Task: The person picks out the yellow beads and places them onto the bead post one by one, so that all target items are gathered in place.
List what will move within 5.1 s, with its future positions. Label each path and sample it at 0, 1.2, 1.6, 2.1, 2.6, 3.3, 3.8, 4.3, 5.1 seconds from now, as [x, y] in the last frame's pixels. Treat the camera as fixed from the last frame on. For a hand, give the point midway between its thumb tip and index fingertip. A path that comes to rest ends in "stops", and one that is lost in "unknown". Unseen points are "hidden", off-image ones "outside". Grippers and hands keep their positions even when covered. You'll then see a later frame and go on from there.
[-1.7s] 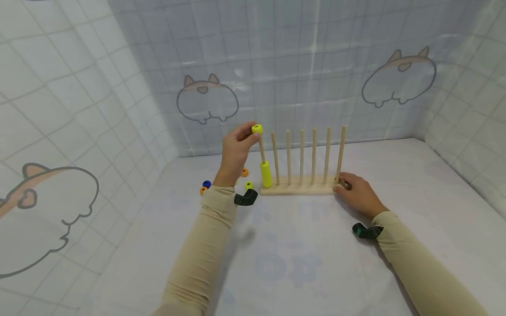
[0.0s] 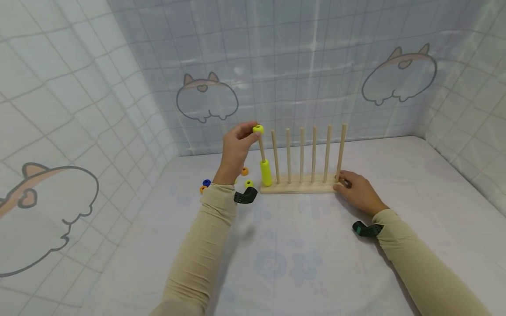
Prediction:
yellow bead: [259, 129] [264, 159] stops
left hand: [252, 127] [247, 132] [238, 146] [236, 162] [234, 170] [237, 176] [240, 181] stops

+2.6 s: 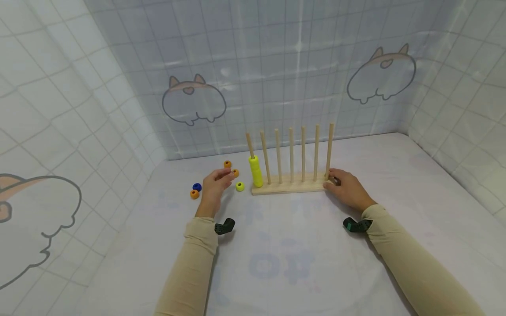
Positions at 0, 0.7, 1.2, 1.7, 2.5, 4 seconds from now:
left hand: [224, 172] [227, 178] [230, 183] stops

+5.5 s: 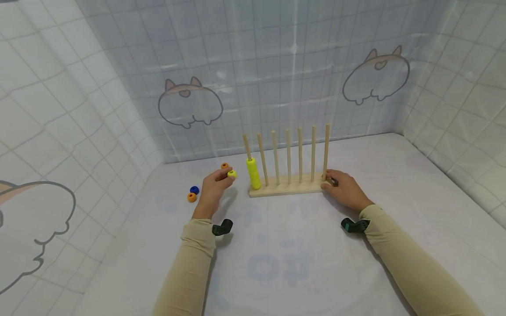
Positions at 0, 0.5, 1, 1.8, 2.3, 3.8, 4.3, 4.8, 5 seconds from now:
yellow bead: [232, 175] [231, 171] [231, 165] [232, 157] [233, 147] [235, 134] [237, 133] stops
left hand: [225, 173] [224, 170] [224, 165] [225, 155] [225, 144] [227, 132] [229, 131] stops

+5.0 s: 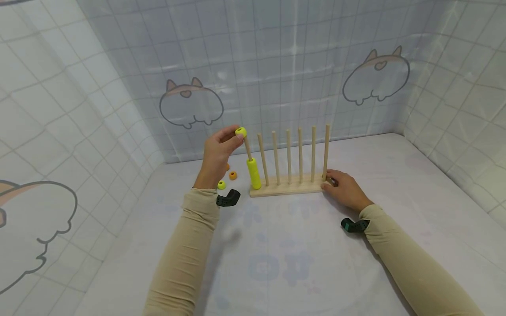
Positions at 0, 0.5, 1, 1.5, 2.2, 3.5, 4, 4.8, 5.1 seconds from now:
yellow bead: [241, 132] [243, 132] [244, 132] [244, 133] [244, 134] [250, 156] stops
left hand: [233, 131] [235, 130] [237, 131] [237, 131] [237, 131] [220, 147] [211, 164] [210, 173] [212, 177]

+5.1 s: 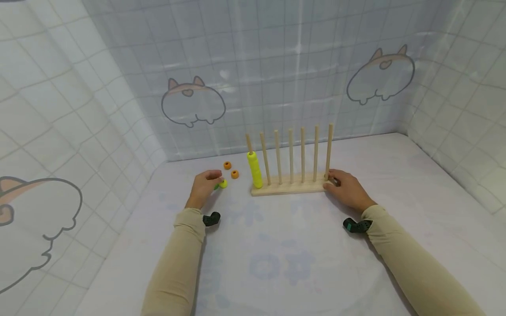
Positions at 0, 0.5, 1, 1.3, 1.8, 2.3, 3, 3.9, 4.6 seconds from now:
yellow bead: [223, 183] [223, 183] [223, 181] [221, 178] [216, 170] [218, 165] [217, 161] [226, 151] [231, 145]
left hand: [214, 176] [217, 182] [216, 182] [213, 178] [208, 169] [212, 165] [210, 159] [221, 148] [225, 141]

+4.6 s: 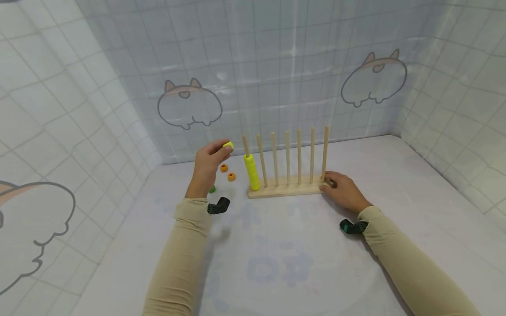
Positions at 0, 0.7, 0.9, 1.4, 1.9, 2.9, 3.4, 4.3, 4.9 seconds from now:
yellow bead: [229, 146] [229, 143] [231, 143] [234, 138] [237, 135] [243, 133] [242, 136] [248, 153] [248, 153]
left hand: [222, 143] [224, 141] [225, 141] [226, 136] [231, 133] [238, 130] [237, 134] [234, 137] [223, 150]

